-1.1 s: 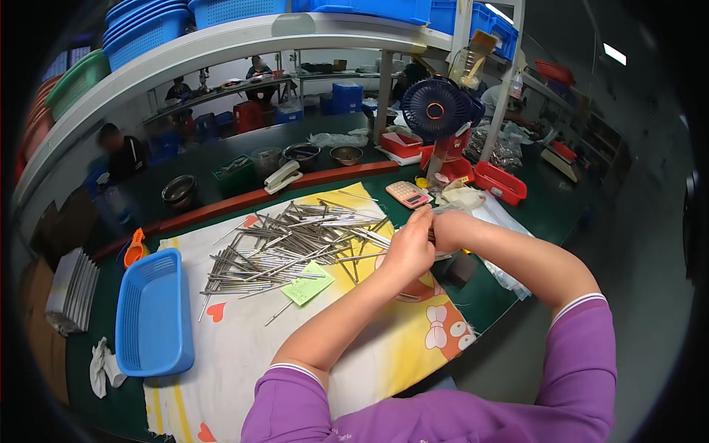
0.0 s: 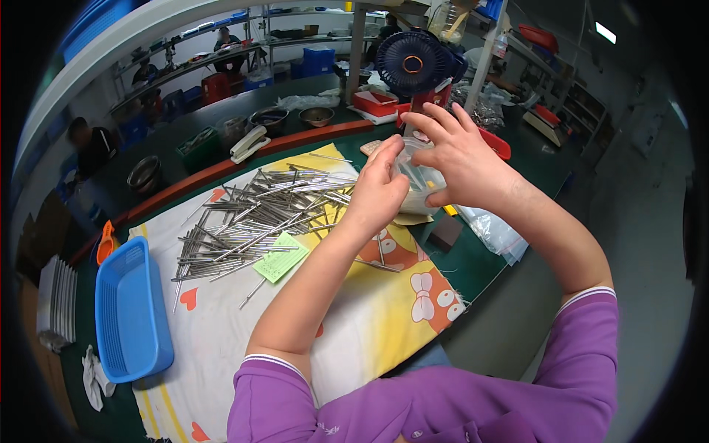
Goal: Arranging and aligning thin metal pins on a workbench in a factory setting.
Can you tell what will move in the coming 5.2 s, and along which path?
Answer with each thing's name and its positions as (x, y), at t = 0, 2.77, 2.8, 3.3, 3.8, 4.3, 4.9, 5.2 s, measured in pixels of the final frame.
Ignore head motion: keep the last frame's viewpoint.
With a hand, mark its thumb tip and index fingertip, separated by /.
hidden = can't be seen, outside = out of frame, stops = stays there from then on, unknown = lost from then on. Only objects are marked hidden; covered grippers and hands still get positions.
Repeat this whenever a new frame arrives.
clear plastic bag: (419, 177) (461, 166) stops
bundle of thin metal pins: hidden hidden hidden (263, 220) (269, 221) (264, 179) (279, 253) (287, 271)
right hand: (434, 195)/(423, 167) (259, 238)/(261, 216) (256, 238)/(257, 216) (264, 234)/(266, 219) (270, 232)/(268, 218) (256, 191)/(258, 185) (276, 278)/(264, 256) (280, 287)/(276, 271)

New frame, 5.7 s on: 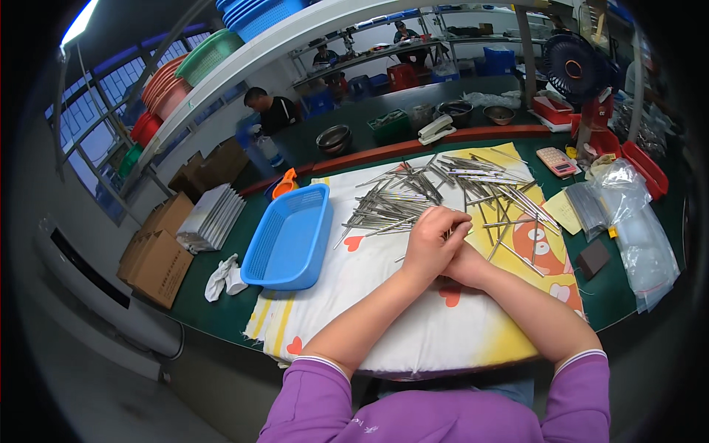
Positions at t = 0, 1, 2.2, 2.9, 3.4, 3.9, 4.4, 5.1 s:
green paper note: (443, 234) (443, 234) (437, 177) (451, 179) stops
bundle of thin metal pins: (449, 244) (432, 278) (440, 284) (439, 289) (442, 285) (442, 283) (441, 288) (433, 284)
bundle of thin metal pins: hidden hidden hidden hidden (387, 208) (391, 212) (429, 167) (452, 196)
left hand: (467, 227)/(466, 220) (431, 281)/(425, 251) (448, 309)/(447, 266) (449, 312)/(446, 270) (454, 309)/(452, 266) (456, 309)/(454, 267) (449, 309)/(448, 269) (374, 249)/(368, 236)
right hand: (429, 261)/(425, 244) (431, 278)/(430, 255) (450, 185)/(437, 162) (388, 225)/(384, 204) (397, 222)/(391, 205) (400, 217)/(398, 211) (413, 166)/(421, 157) (432, 195)/(434, 194)

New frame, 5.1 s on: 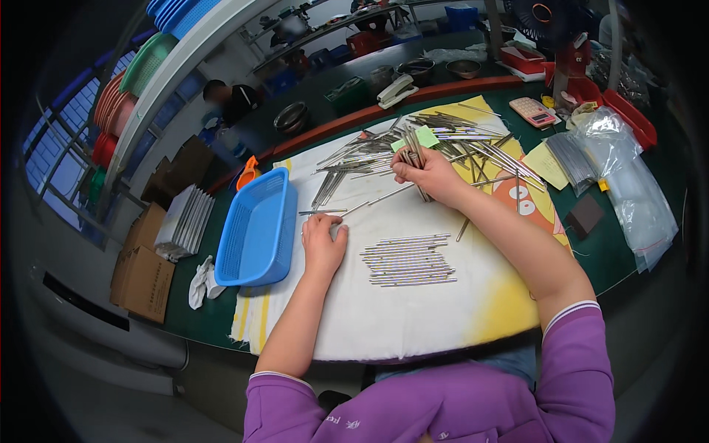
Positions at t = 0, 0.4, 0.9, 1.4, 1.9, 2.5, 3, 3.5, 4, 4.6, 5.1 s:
bundle of thin metal pins: (408, 260) (408, 260) (408, 260) (408, 260) (408, 278) (409, 272) (412, 281) stops
bundle of thin metal pins: (417, 162) (399, 182) (386, 202) (402, 157) (391, 191) (394, 210) (398, 213) (405, 210) (409, 209) (400, 214) (397, 210)
left hand: (344, 229)/(335, 216) (337, 218)/(332, 216) (365, 212)/(359, 208) (393, 234)/(388, 198) (423, 297)/(415, 252) (425, 267)/(410, 228) (434, 300)/(418, 257) (362, 190)/(359, 176) (368, 189)/(372, 177) (371, 228)/(364, 206) (422, 324)/(427, 250)
right hand: (394, 164)/(396, 162) (397, 190)/(395, 181) (401, 210)/(394, 197) (382, 157)/(376, 160) (389, 200)/(390, 192) (394, 208)/(391, 183) (397, 230)/(392, 192) (424, 150)/(410, 155) (425, 157)/(408, 160) (430, 189)/(422, 181) (469, 231)/(454, 208)

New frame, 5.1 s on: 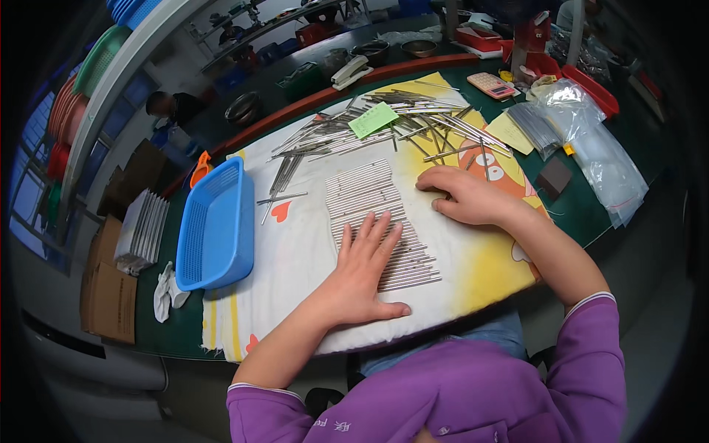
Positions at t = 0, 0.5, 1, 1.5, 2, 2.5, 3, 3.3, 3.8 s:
left hand: (403, 303)/(398, 224) (400, 286)/(351, 217) (396, 272)/(369, 221) (393, 280)/(376, 232) (382, 261)/(380, 246) (383, 248)/(380, 242) (385, 252)/(382, 243) (376, 247)/(374, 234) (379, 250)/(379, 240)
right hand: (438, 202)/(420, 180) (428, 211)/(409, 199) (422, 216)/(413, 208) (424, 237)/(418, 232) (424, 245)/(424, 235) (415, 238)/(417, 229) (420, 247)/(422, 237) (425, 245)/(424, 233) (428, 251)/(425, 243)

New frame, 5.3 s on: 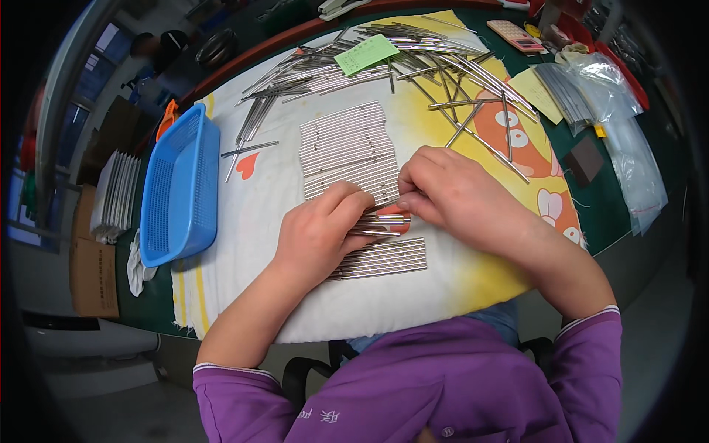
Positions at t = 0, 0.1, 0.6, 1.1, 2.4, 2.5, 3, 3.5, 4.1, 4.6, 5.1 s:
small bunch of metal pins: (368, 224) (367, 222) (375, 235) (343, 205) (345, 203) (347, 199) (356, 206) (336, 195) (357, 207) (301, 165) (326, 170)
left hand: (361, 230)/(368, 208) (349, 225)/(361, 205) (368, 240)/(374, 219) (345, 218)/(348, 190) (340, 209)/(345, 187) (341, 211)/(346, 188) (363, 218)/(355, 197) (327, 197)/(335, 174) (353, 211)/(357, 193) (304, 174)/(303, 148) (334, 178)/(326, 162)
right hand: (408, 207)/(416, 190) (412, 218)/(415, 199) (425, 230)/(423, 217) (419, 227)/(415, 211) (416, 210)/(417, 199) (419, 217)/(419, 204) (419, 200)/(418, 190) (409, 197)/(407, 187) (399, 194)/(396, 176) (401, 188)/(396, 173) (404, 160)/(403, 154)

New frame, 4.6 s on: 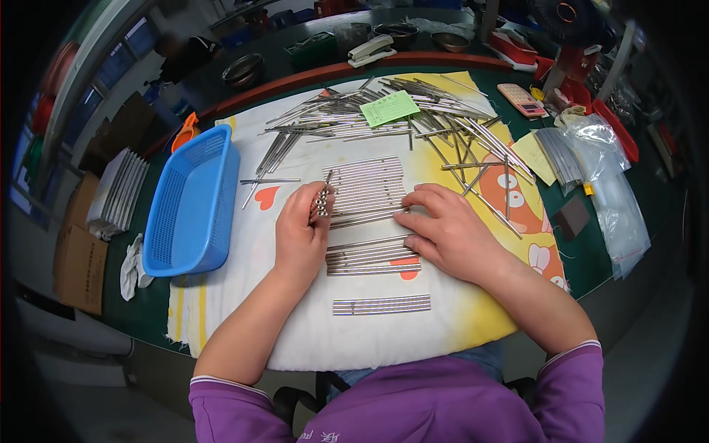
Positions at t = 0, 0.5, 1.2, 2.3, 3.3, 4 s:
small bunch of metal pins: (321, 205) (344, 213) (337, 203) (344, 208) (322, 196) (323, 198)
left hand: (323, 213)/(326, 189) (350, 221)/(346, 205) (337, 214)/(336, 191) (340, 223)/(345, 199) (326, 203)/(317, 198) (325, 206)/(318, 201)
right hand: (412, 237)/(408, 223) (415, 212)/(414, 206) (411, 216)/(408, 207) (394, 198)/(392, 185) (404, 205)/(400, 192) (405, 205)/(396, 188)

